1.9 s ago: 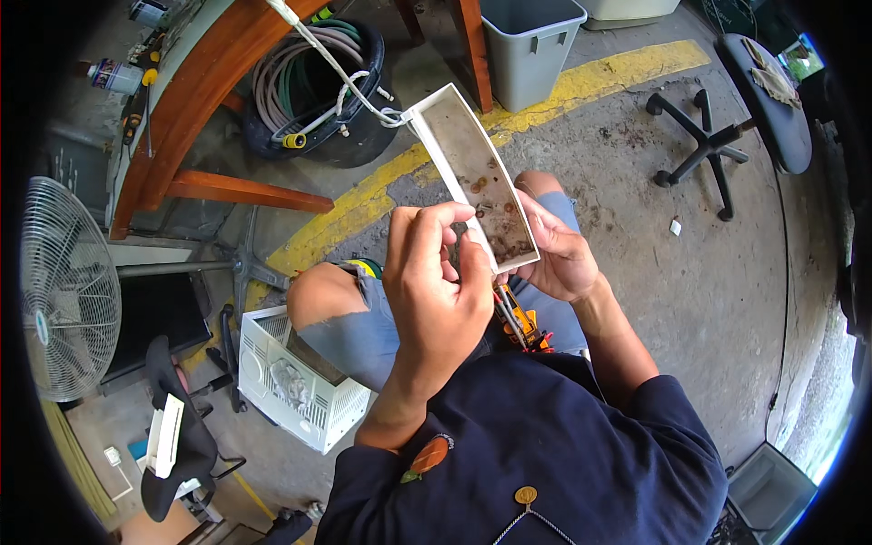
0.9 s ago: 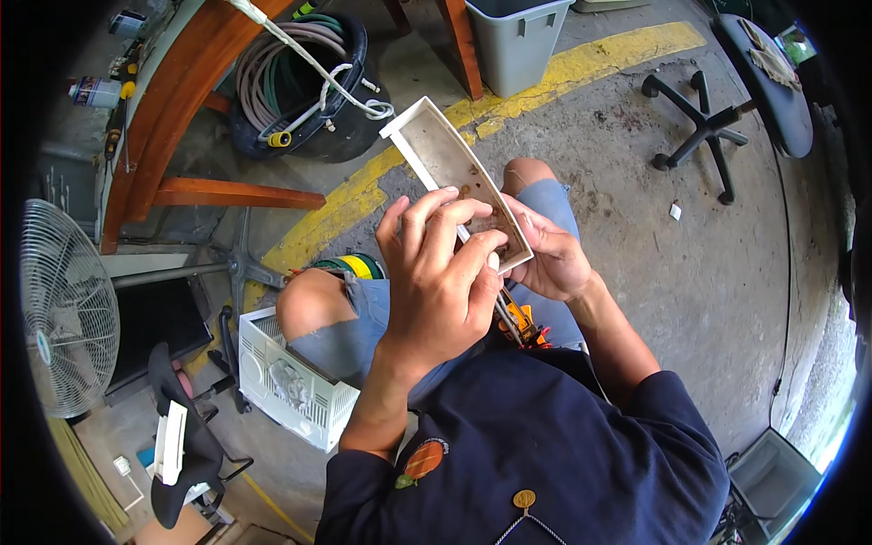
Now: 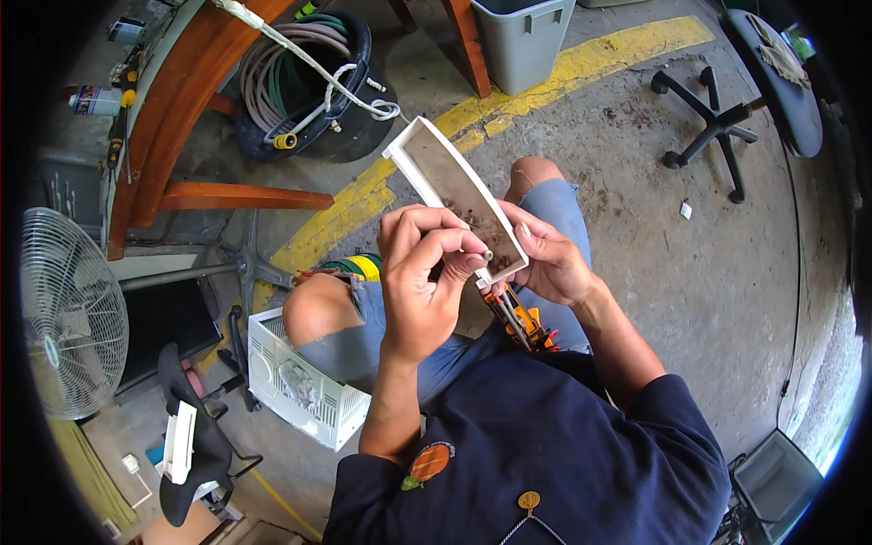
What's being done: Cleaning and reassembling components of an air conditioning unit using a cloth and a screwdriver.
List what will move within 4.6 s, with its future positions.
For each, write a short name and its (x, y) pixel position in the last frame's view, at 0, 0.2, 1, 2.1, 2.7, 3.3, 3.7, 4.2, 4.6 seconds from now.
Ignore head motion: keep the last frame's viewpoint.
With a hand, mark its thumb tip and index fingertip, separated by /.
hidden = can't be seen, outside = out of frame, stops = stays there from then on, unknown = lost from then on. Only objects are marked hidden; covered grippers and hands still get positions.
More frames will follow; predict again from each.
white plastic tray: (456, 195) (458, 198) (462, 201) (462, 204) (519, 181) (536, 177) (527, 178) (536, 178) (549, 190)
small metal screw: (488, 255) (476, 254) (452, 240) (456, 237) (458, 239) (450, 243) hidden hidden hidden
left hand: (485, 253)/(481, 253) (473, 252)/(469, 249) (458, 250)/(449, 234) (457, 249)/(455, 233) (457, 253)/(453, 235) (458, 256)/(450, 237) (483, 257)/(481, 239) (462, 252)/(466, 239) (472, 251)/(488, 255)
right hand: (519, 227)/(480, 206) (520, 227)/(481, 206) (531, 229)/(482, 209) (531, 230)/(482, 209) (543, 254)/(500, 194) (530, 254)/(492, 192) (523, 262)/(490, 198) (533, 259)/(495, 195) (518, 262)/(504, 177)

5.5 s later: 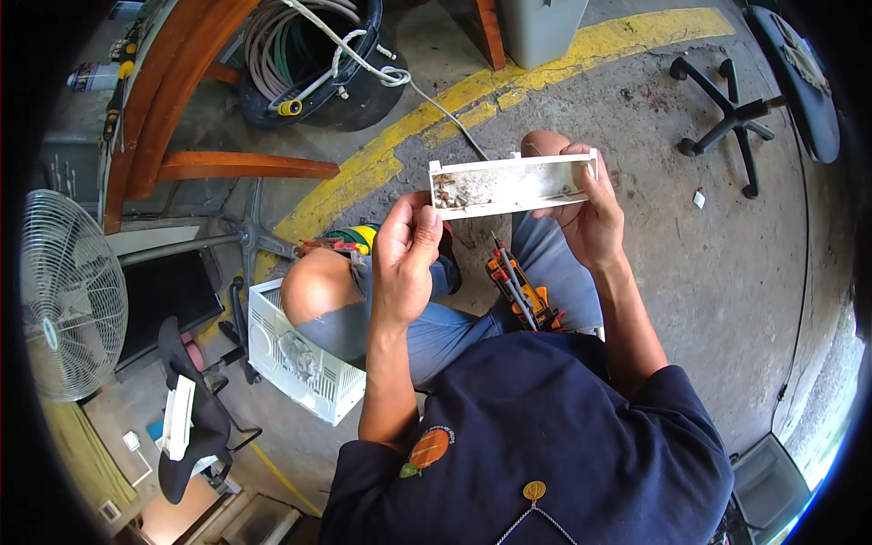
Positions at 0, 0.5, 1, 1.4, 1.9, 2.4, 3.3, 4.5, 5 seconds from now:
white plastic tray: (512, 185) (507, 182) (507, 183) (498, 178) (493, 180) (460, 186) (312, 395) stops
long yellow and black screwdriver: (123, 86) (123, 86) (123, 86) (123, 86) (123, 86) (123, 86) (123, 86) (119, 93) (519, 188)
right hand: (588, 167)/(563, 151) (585, 173)/(556, 161) (622, 166)/(561, 146) (615, 163)/(554, 139) (600, 163)/(551, 130) (588, 145)/(541, 115) (526, 175)/(516, 173) (523, 197)/(516, 187) (527, 103)/outside

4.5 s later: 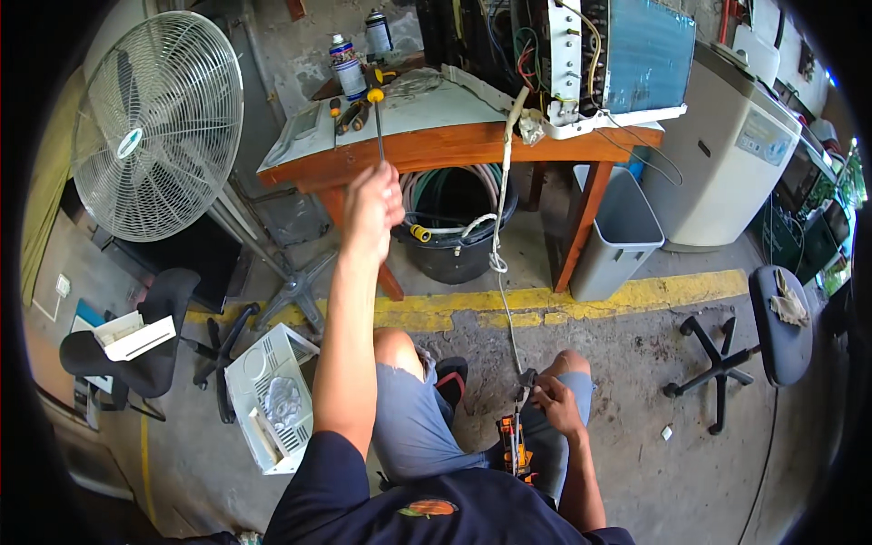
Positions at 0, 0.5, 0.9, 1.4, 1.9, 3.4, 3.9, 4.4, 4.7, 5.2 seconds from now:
long yellow and black screwdriver: (377, 116) (561, 368) (633, 370) (609, 375) (625, 368) (596, 344) (598, 354) (594, 354) (584, 350) (626, 341)
small metal screw: hidden hidden hidden hidden (553, 306) (567, 301) (567, 313) (560, 314) (549, 311) (602, 295)
left hand: (386, 164)/(397, 178) (496, 431)/(497, 437) (504, 396)/(504, 395) (520, 359)/(526, 357) (548, 304)/(552, 307) (442, 367)/(445, 373) (413, 439)/(413, 440) (417, 453)/(421, 449) (404, 453)/(408, 449) (456, 360)/(445, 371)
right hand: (537, 389)/(535, 381) (590, 321)/(617, 268) (666, 357)/(686, 337) (654, 377)/(666, 372) (668, 387)/(683, 390) (615, 353)/(613, 350) (619, 365)/(617, 361) (618, 360)/(614, 355) (614, 355)/(609, 349) (644, 353)/(636, 348)

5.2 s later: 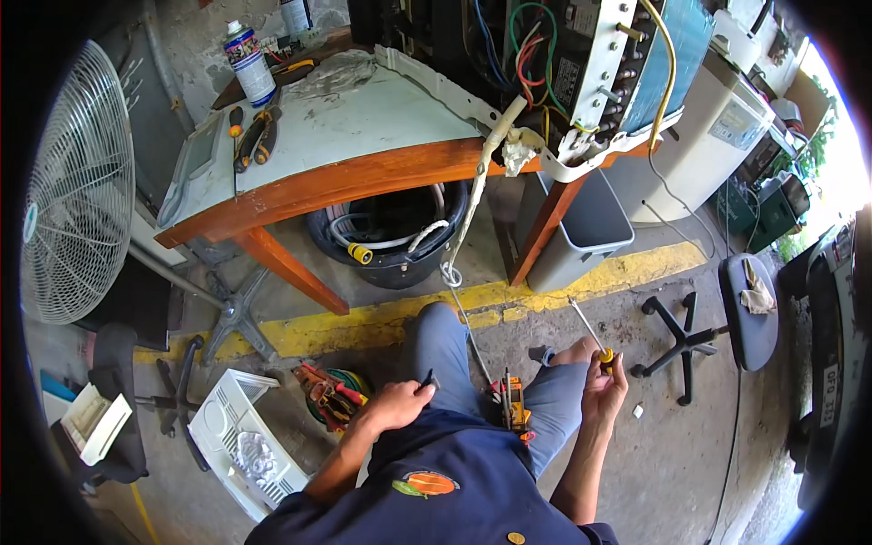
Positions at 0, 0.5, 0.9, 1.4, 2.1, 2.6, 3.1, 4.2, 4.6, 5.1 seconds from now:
long yellow and black screwdriver: (598, 343) (595, 356) (593, 365) (603, 357) (597, 365) (597, 375) (580, 370) stops
knotted white power cord: (451, 275) (522, 268) (480, 329) (475, 301) (471, 285) (474, 277) (466, 279) (469, 276) (536, 154) (514, 205)
small metal screw: (571, 298) (576, 317) (574, 327) (586, 318) (580, 334) (583, 341) (563, 337) (558, 335) (557, 335) (568, 337)
left hand: (423, 388)/(413, 397) (511, 183)/(512, 160) (535, 175)/(542, 156) (511, 159)/(531, 152) (516, 158)/(526, 143) (517, 159)/(539, 147) (544, 192)/(536, 184) (533, 183)/(528, 166) (536, 190)/(533, 178) (527, 178)/(528, 189)
right hand: (619, 359)/(610, 352) (620, 368)/(612, 362) (613, 381)/(607, 374) (623, 374)/(614, 368) (619, 378)/(611, 372) (613, 386)/(607, 380) (598, 382)/(591, 378) stops

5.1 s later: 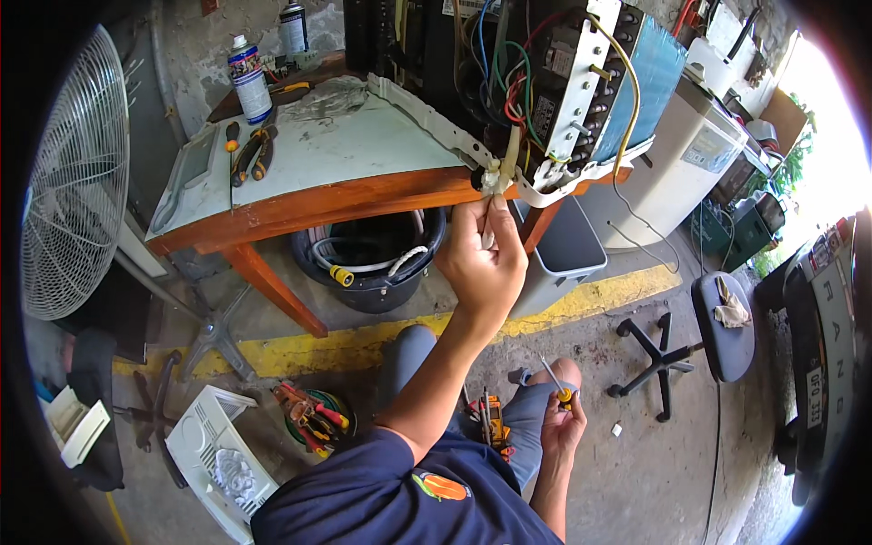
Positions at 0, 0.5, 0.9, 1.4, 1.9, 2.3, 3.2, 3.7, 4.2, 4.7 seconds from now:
long yellow and black screwdriver: (559, 386) (596, 396) (588, 390) (528, 334) (454, 347) (406, 330) (349, 292) (338, 269) (330, 242) (337, 241)
knotted white power cord: (489, 232) (506, 157) (467, 306) (459, 304) stops
left hand: (502, 206)/(503, 216) (500, 191)/(497, 172) (498, 185)/(496, 158) (484, 288)/(494, 268) (451, 238)/(465, 230) (492, 191)/(500, 176) (492, 187)/(497, 188) (282, 145)/(336, 167) (219, 280)/(237, 275) (241, 311)/(215, 286)
right hand: (577, 395)/(568, 391) (609, 409)/(602, 404) (604, 400)/(598, 395) (559, 350)/(551, 345) (452, 387)/(445, 381) (368, 410)/(351, 384) (268, 371)/(260, 340) (233, 311)/(265, 313) (288, 251)/(303, 268) (457, 175)/(428, 203)

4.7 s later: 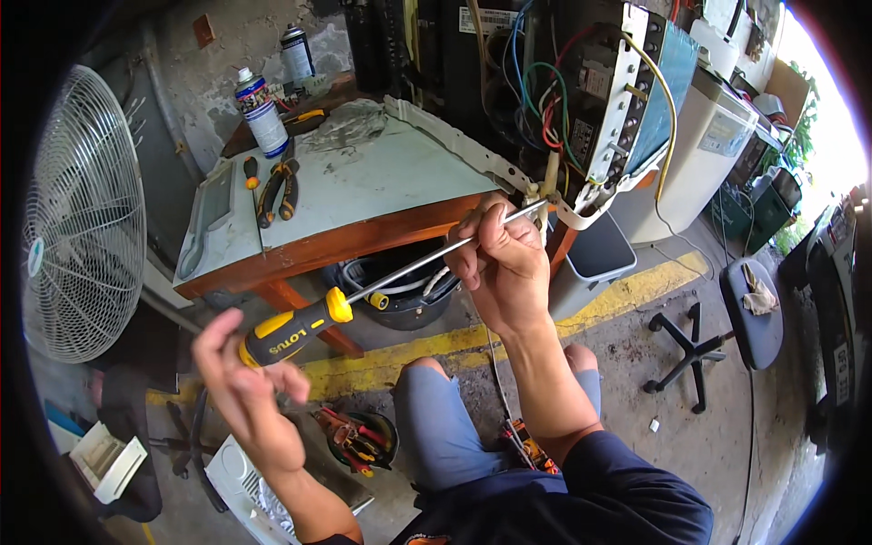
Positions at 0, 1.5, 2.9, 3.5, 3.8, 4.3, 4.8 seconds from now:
long yellow and black screwdriver: (377, 286) (395, 268) (406, 277) (413, 283) (424, 290) (431, 287) (436, 278)
left hand: (287, 367)/(254, 342) (270, 394)/(250, 357) (292, 386)/(277, 362) (286, 411)/(280, 384) (322, 418)/(281, 386) (345, 429)/(297, 384) (350, 402)/(323, 372)
right hand: (490, 203)/(464, 235) (319, 368)/(294, 330) (336, 364)/(333, 344) (342, 371)/(345, 350) (355, 382)/(356, 360) (365, 388)/(368, 363) (377, 379)/(377, 356)

